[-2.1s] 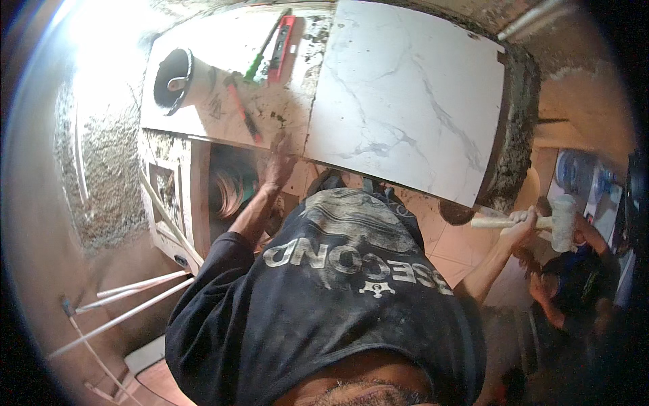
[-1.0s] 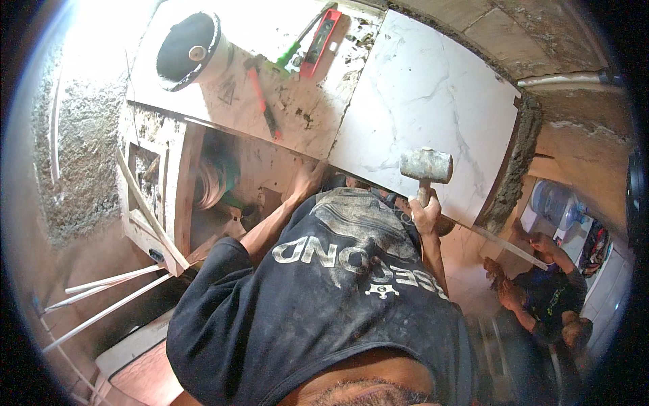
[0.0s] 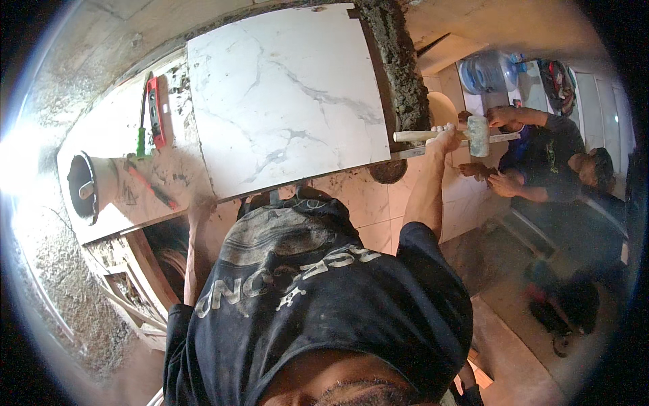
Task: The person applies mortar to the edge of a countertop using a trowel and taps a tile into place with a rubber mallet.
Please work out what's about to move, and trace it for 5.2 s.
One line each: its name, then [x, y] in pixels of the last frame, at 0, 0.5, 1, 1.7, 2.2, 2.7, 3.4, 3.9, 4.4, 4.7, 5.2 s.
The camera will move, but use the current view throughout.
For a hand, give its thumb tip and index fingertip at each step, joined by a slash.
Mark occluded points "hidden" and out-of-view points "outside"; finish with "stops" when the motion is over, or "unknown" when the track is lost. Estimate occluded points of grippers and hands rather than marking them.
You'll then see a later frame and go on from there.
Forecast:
rubber mallet with wooden handle: [461, 135] [463, 132] [474, 134] [348, 107] [404, 65] [395, 65] [229, 122] [135, 118] [128, 119] [120, 142] [120, 142]
left hand: [212, 195]/[213, 200] [207, 199]/[207, 200] [210, 197]/[209, 197] [211, 148]/[213, 136] [201, 150]/[207, 131] [201, 149]/[204, 131] [215, 140]/[217, 129] [204, 194]/[196, 178] [175, 203]/[173, 196] [198, 194]/[194, 179] [232, 203]/[221, 181]
right hand: [452, 123]/[454, 127] [448, 119]/[450, 125] [457, 122]/[458, 131] [349, 116]/[353, 117] [400, 62]/[402, 64] [394, 67]/[397, 69] [244, 135]/[253, 123] [140, 108]/[149, 115] [135, 130]/[142, 130] [231, 70]/[231, 57] [361, 55]/[362, 53]

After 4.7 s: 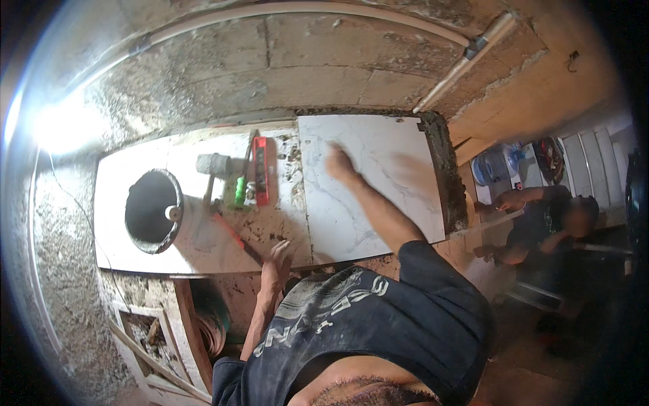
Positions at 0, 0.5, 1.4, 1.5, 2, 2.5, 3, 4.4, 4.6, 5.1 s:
steel trowel with pale handle: [171, 213] [171, 213] [171, 213] [171, 213] [171, 213] [171, 213] [171, 213] [174, 211] [173, 205] [209, 191]
left hand: [290, 259]/[287, 245] [313, 273]/[305, 252] [317, 271]/[308, 250] [316, 273]/[307, 252] [323, 264]/[318, 254] [315, 259]/[315, 256] [231, 242]/[233, 238] [198, 203]/[218, 186] [191, 212]/[213, 191] [202, 193]/[201, 183]
right hand: [329, 157]/[328, 145] [417, 160]/[416, 159] [415, 158]/[415, 156] [414, 159]/[414, 157] [406, 165]/[407, 164] [369, 200]/[366, 187] [317, 226]/[313, 217] [198, 198]/[186, 192] [184, 196]/[186, 192] [248, 180]/[240, 172]

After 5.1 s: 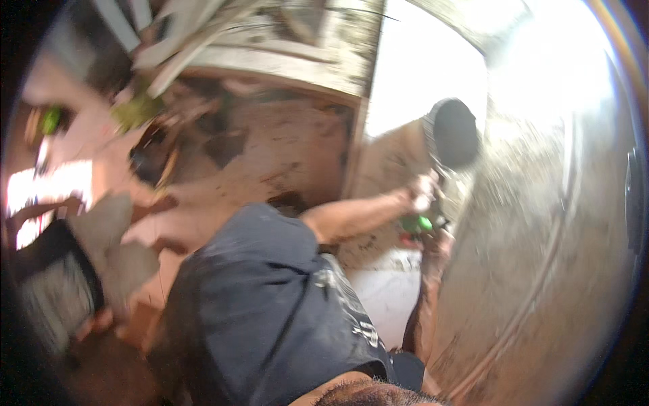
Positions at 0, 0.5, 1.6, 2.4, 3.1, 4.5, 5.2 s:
steel trowel with pale handle: [440, 203] [443, 209] [382, 364] [391, 365] [394, 365] [395, 367] [376, 361]
left hand: [432, 181]/[440, 182] [417, 174]/[428, 181] [363, 261]/[378, 256] stops
right hand: [431, 237]/[439, 232] [443, 228]/[437, 214] [371, 356]/[375, 356] [377, 368]/[378, 364] [380, 368]/[386, 363] [381, 373]/[384, 369] [366, 353]/[363, 351]

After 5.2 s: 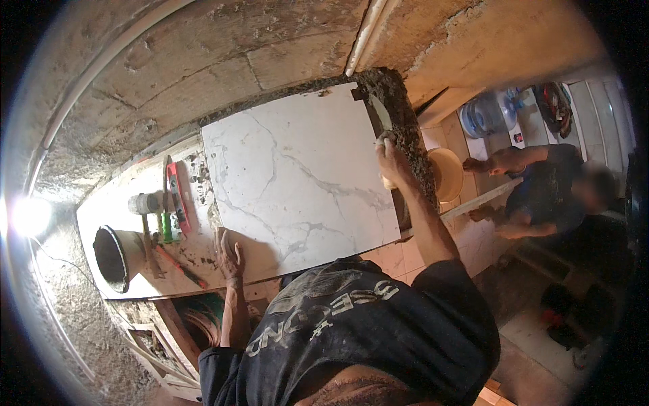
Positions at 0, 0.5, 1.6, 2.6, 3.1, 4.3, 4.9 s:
steel trowel with pale handle: [385, 126] [380, 139] [374, 91] [297, 91] [259, 107] [229, 109] [259, 101]
left hand: [236, 243]/[225, 232] [237, 241]/[226, 230] [237, 241]/[226, 229] [252, 243]/[238, 230] [252, 244]/[241, 230] [245, 245]/[234, 233] [246, 246]/[236, 235]
right hand: [379, 144]/[383, 142] [374, 152]/[376, 148] [374, 105]/[377, 103] [308, 110]/[315, 103] [268, 120]/[277, 112] [248, 109]/[242, 106] [286, 98]/[273, 97]

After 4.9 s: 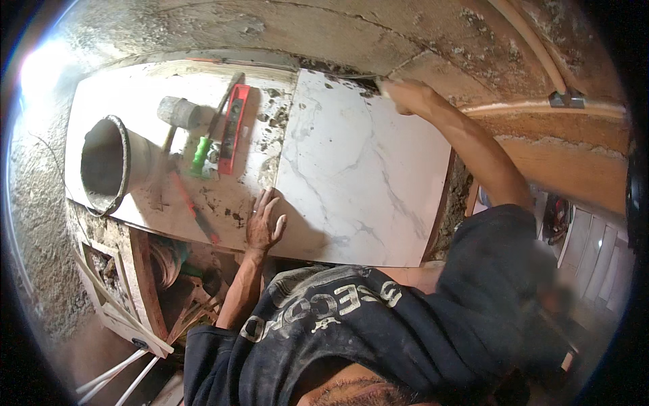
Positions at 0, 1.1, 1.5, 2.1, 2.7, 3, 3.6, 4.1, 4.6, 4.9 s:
steel trowel with pale handle: [377, 84] [455, 114] [459, 118] [467, 122] [474, 131] [466, 130] [458, 137] [444, 118] [417, 116] [447, 114]
right hand: [407, 102]/[391, 90] [471, 139]/[463, 132] [467, 141]/[467, 133] [478, 144]/[477, 137] [480, 153]/[482, 152] [470, 152]/[473, 151] [461, 155]/[464, 148] [448, 140]/[448, 138] [425, 135]/[424, 133] [449, 137]/[447, 134]

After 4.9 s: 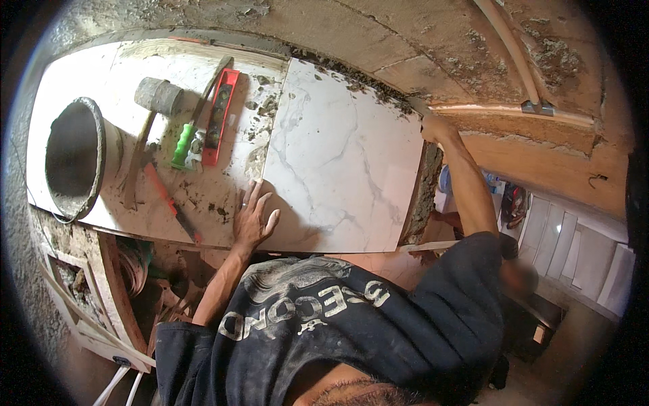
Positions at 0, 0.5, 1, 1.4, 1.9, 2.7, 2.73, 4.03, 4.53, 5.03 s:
steel trowel with pale handle: [423, 111] [400, 110] [399, 102] [372, 119] [344, 106] [327, 69] [327, 70] [384, 89] [388, 94] [464, 8]
left hand: [276, 212]/[269, 196] [277, 212]/[269, 195] [276, 212]/[268, 195] [278, 214]/[269, 196] [279, 212]/[270, 194] [269, 204]/[256, 183] [268, 203]/[256, 183] [264, 202]/[252, 182] stops
right hand: [424, 132]/[421, 128] [404, 127]/[404, 124] [403, 126]/[405, 124] [367, 121]/[366, 128] [350, 135]/[355, 123] [333, 82]/[334, 77] [335, 84]/[335, 78] [396, 105]/[391, 96] [397, 108]/[393, 97] [448, 49]/[427, 31]

